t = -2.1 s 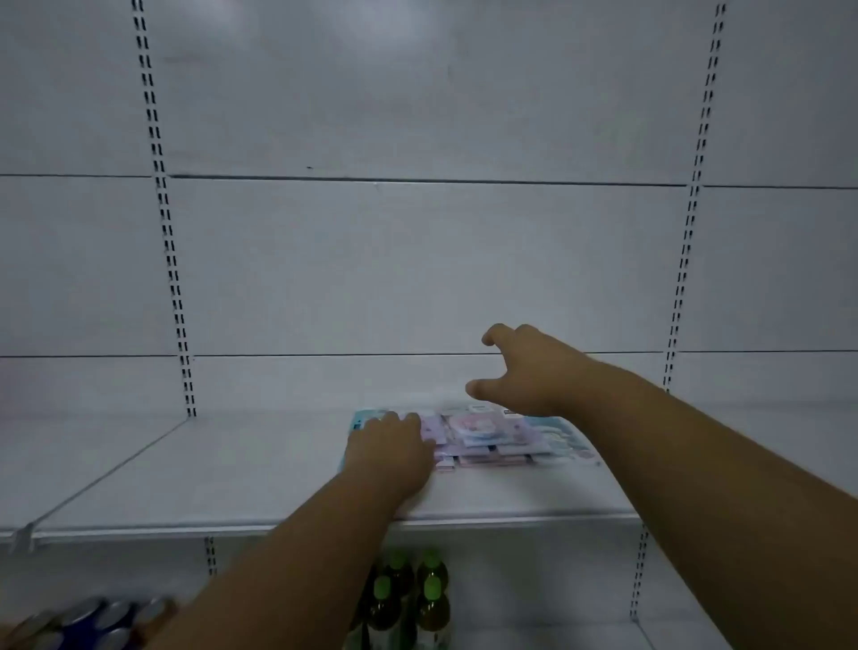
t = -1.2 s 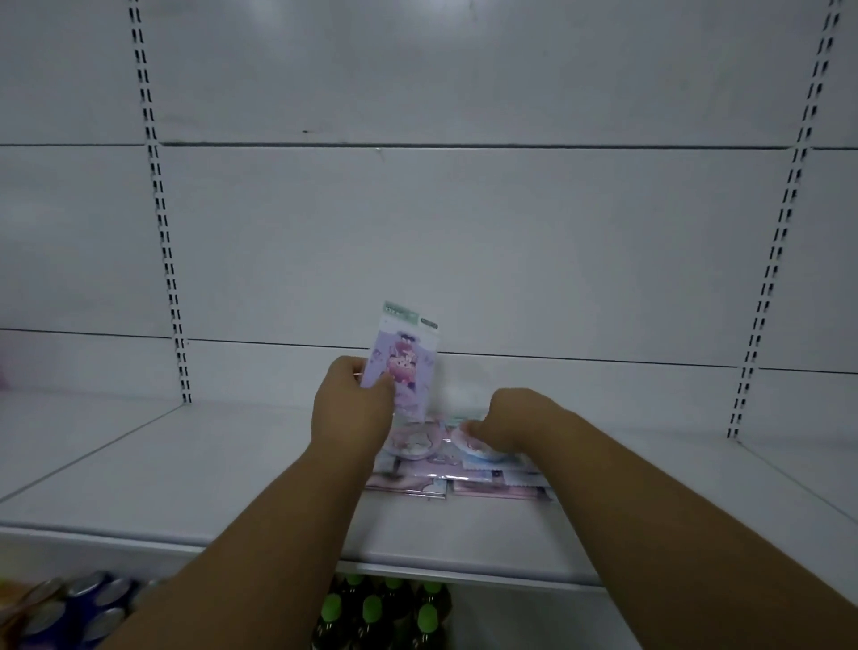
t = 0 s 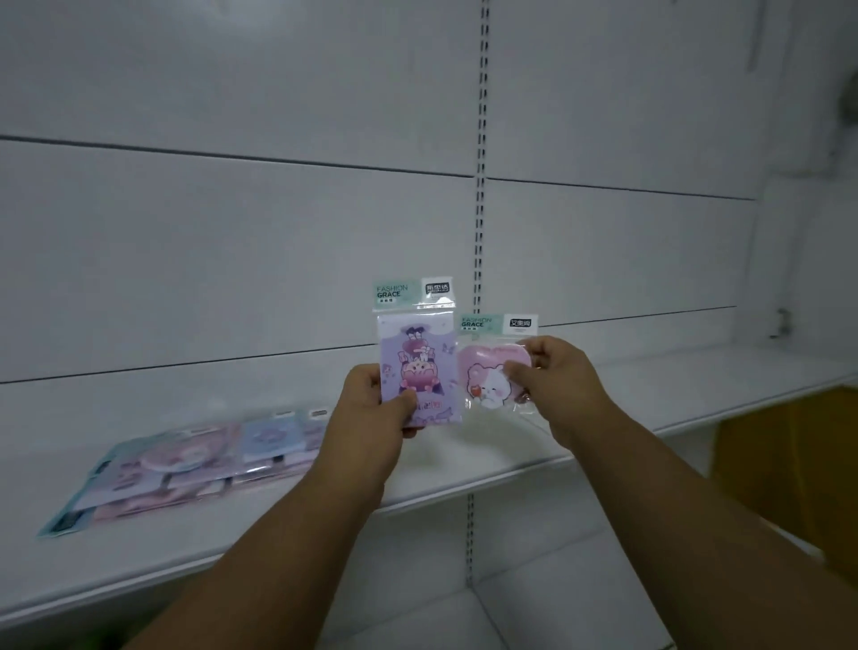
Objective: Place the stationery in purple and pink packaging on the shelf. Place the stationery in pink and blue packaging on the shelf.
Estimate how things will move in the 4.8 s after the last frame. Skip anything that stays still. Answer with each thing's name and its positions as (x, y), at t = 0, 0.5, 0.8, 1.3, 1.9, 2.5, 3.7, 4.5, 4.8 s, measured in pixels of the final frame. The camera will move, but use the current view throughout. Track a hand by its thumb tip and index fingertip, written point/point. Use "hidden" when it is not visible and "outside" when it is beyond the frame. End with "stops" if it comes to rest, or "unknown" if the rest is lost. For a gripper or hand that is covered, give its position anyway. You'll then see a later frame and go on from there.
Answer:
purple cartoon notepad pack: (417, 355) (600, 341) (585, 343) (574, 389) (564, 394) stops
pink heart-shaped bear memo pack: (495, 369) (663, 349) (651, 326) (618, 327) (633, 343) (656, 380) hidden hidden hidden
pink heart-shaped bear memo pack: (188, 449) (188, 449) (188, 449) (188, 449) (188, 449) (188, 449) (188, 449) (211, 437) (176, 402)
left hand: (403, 390)/(401, 375) (601, 359)/(596, 360) (589, 354)/(583, 357) (581, 387)/(575, 393) (605, 329)/(602, 341) (633, 364)/(633, 369) (420, 458)/(389, 460) (222, 441)/(163, 447) (171, 412)/(146, 397)
right hand: (510, 371)/(510, 359) (684, 346)/(683, 337) (670, 323)/(673, 314) (637, 325)/(632, 319) (652, 338)/(648, 330) (675, 370)/(688, 368) (459, 351)/(442, 322) (241, 354)/(253, 332) (239, 382)/(256, 362)

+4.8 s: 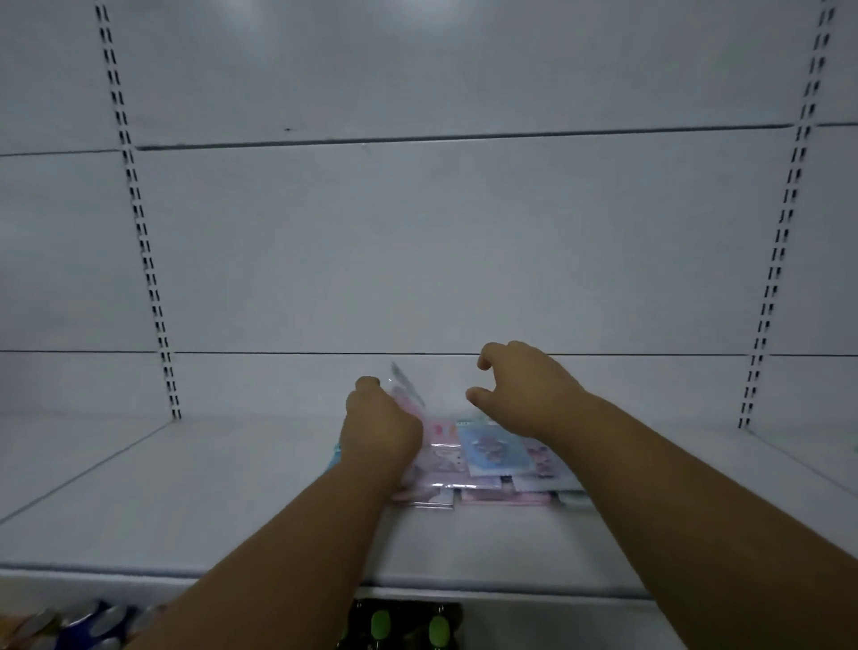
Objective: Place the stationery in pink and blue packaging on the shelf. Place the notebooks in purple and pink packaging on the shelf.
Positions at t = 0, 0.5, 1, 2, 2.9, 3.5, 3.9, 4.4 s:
pink heart-shaped bear memo pack: (405, 395) (382, 372) (491, 373) outside outside outside outside outside
small blue cartoon notepad pack: (492, 448) (466, 440) (576, 387) outside outside stops
left hand: (401, 406)/(379, 385) (374, 387)/(366, 363) (481, 392)/(471, 360) outside outside outside outside outside
right hand: (469, 387)/(483, 365) (468, 453)/(488, 441) (597, 398)/(587, 379) outside outside outside outside outside

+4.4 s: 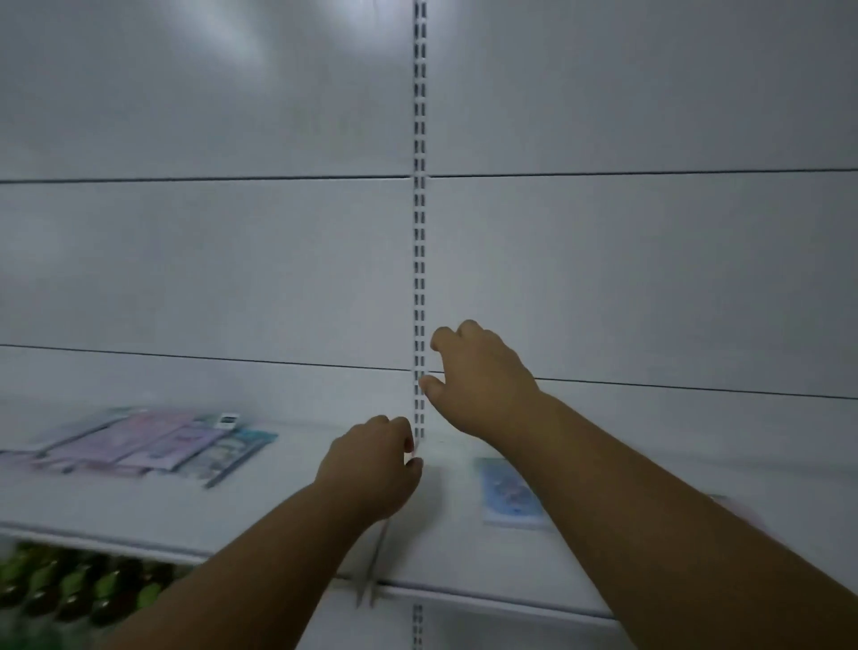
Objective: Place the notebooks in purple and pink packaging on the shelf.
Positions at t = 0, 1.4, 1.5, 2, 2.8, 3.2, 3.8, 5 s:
purple cartoon girl notepad pack: hidden (64, 414) (48, 411) outside (33, 389) (265, 420) (412, 407) (508, 469)
lilac-pink cat notepad pack: (118, 441) (118, 441) (118, 441) (99, 445) (172, 399) (387, 428) (524, 460) (516, 518)
left hand: (427, 452)/(414, 443) (38, 424)/(42, 415) (26, 414)/(33, 412) outside (32, 405)/(28, 388) (256, 436)/(254, 418) (404, 418)/(407, 407) (475, 431)/(465, 437)
right hand: (420, 371)/(434, 341) (47, 371)/(86, 356) (55, 382)/(91, 365) (71, 442)/(99, 449) (162, 391)/(161, 410) (396, 424)/(391, 434) (528, 448)/(549, 459) (526, 468)/(542, 489)

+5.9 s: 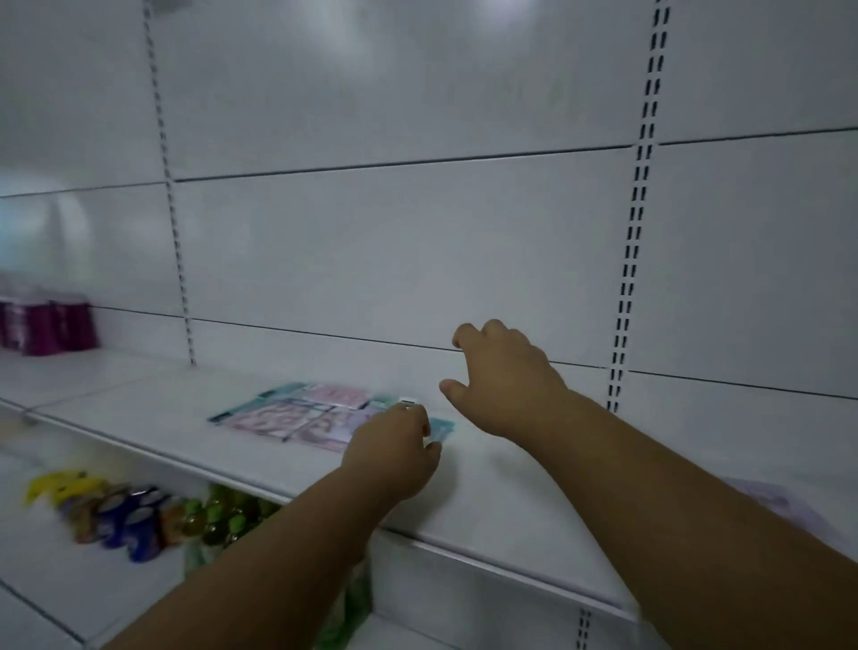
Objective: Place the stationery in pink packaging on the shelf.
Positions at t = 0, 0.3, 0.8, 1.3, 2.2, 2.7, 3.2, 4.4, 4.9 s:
purple cartoon notepad pack: (343, 428) (343, 428) hidden hidden (411, 420) (545, 398) (752, 477) outside outside
pink unicorn notebook with teal header: (265, 420) (265, 420) (284, 427) (247, 422) (235, 350) (369, 378) (654, 443) outside outside
left hand: (442, 437)/(429, 428) (329, 413)/(324, 406) (254, 421)/(261, 413) (206, 418)/(198, 407) (210, 363)/(219, 344) (350, 390)/(358, 368) (620, 458)/(624, 432) outside outside
right hand: (439, 374)/(456, 338) (315, 365)/(339, 339) (257, 370)/(283, 354) (290, 388)/(314, 385) (337, 419)/(376, 402) (475, 403)/(482, 389) (792, 487)/(835, 499) outside outside

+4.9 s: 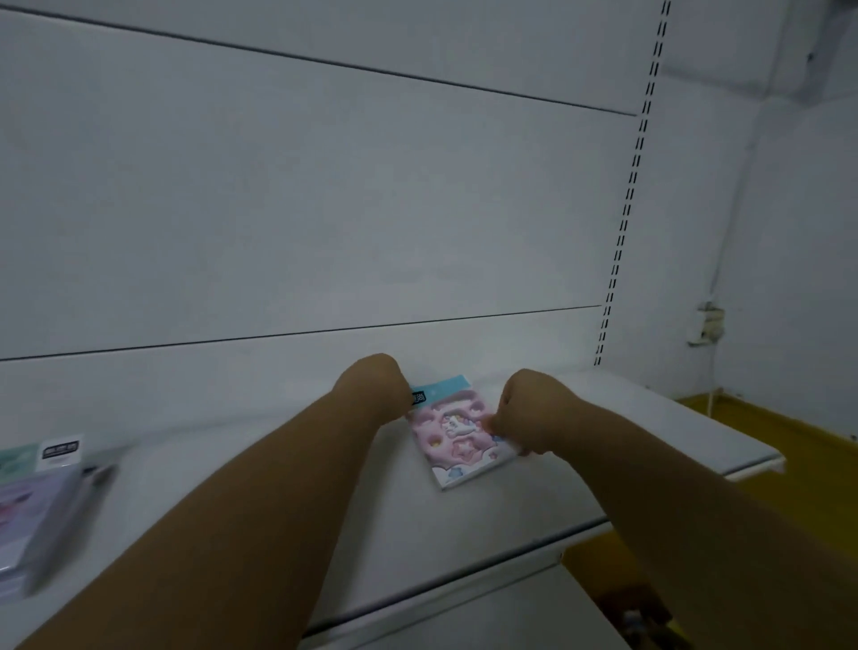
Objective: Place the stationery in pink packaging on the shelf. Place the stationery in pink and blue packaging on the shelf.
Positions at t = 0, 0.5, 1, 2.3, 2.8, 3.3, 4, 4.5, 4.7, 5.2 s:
pink unicorn notebook with teal header: (456, 430) (457, 452) (457, 452) (457, 452) (457, 452) (457, 452) (457, 452) (457, 452) (457, 452) hidden
pink unicorn notebook with teal header: outside outside outside outside hidden hidden hidden (206, 313) (300, 301) (389, 342)
blue-grey cartoon notebook with teal header: outside outside outside outside outside outside outside (392, 372) (424, 346) (452, 440)
left hand: (400, 400)/(386, 391) (384, 396)/(366, 378) outside outside unknown
right hand: (480, 424)/(508, 423) (401, 357)/(412, 329) unknown

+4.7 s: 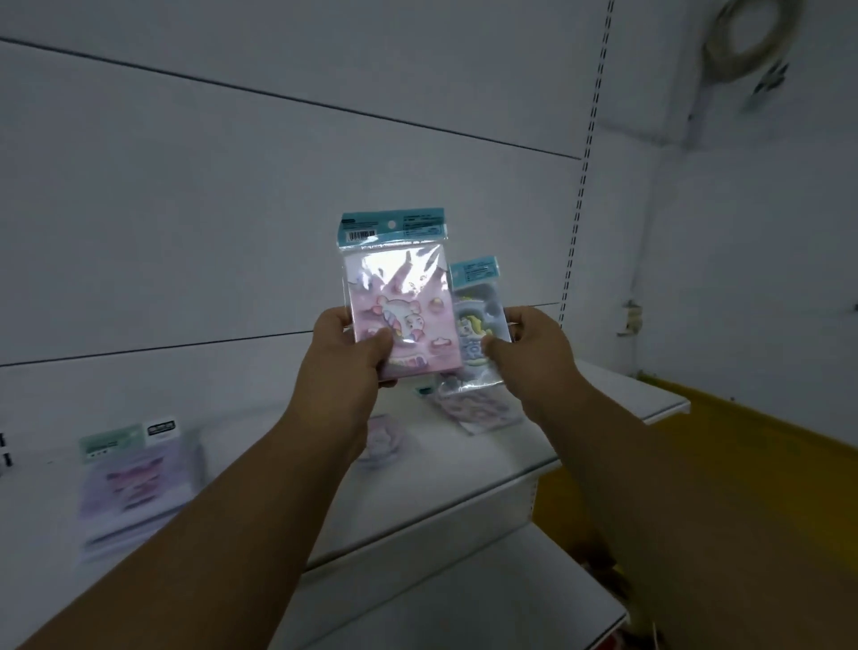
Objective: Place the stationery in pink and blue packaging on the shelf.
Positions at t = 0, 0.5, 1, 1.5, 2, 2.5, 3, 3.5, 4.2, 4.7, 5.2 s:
pink unicorn notebook with teal header: (401, 295) (472, 323) (497, 355) (496, 387) hidden hidden hidden hidden hidden hidden hidden
blue-grey cartoon notebook with teal header: (473, 326) (472, 402) (499, 420) (499, 420) hidden hidden hidden hidden hidden hidden hidden
left hand: (384, 330)/(373, 312) (433, 357)/(423, 342) (464, 374)/(457, 366) (471, 400)/(446, 403) (376, 401)/(335, 390) unknown
right hand: (488, 340)/(486, 329) (479, 392)/(501, 388) (479, 321)/(479, 333) (466, 367)/(469, 358) (340, 327)/(333, 293) unknown

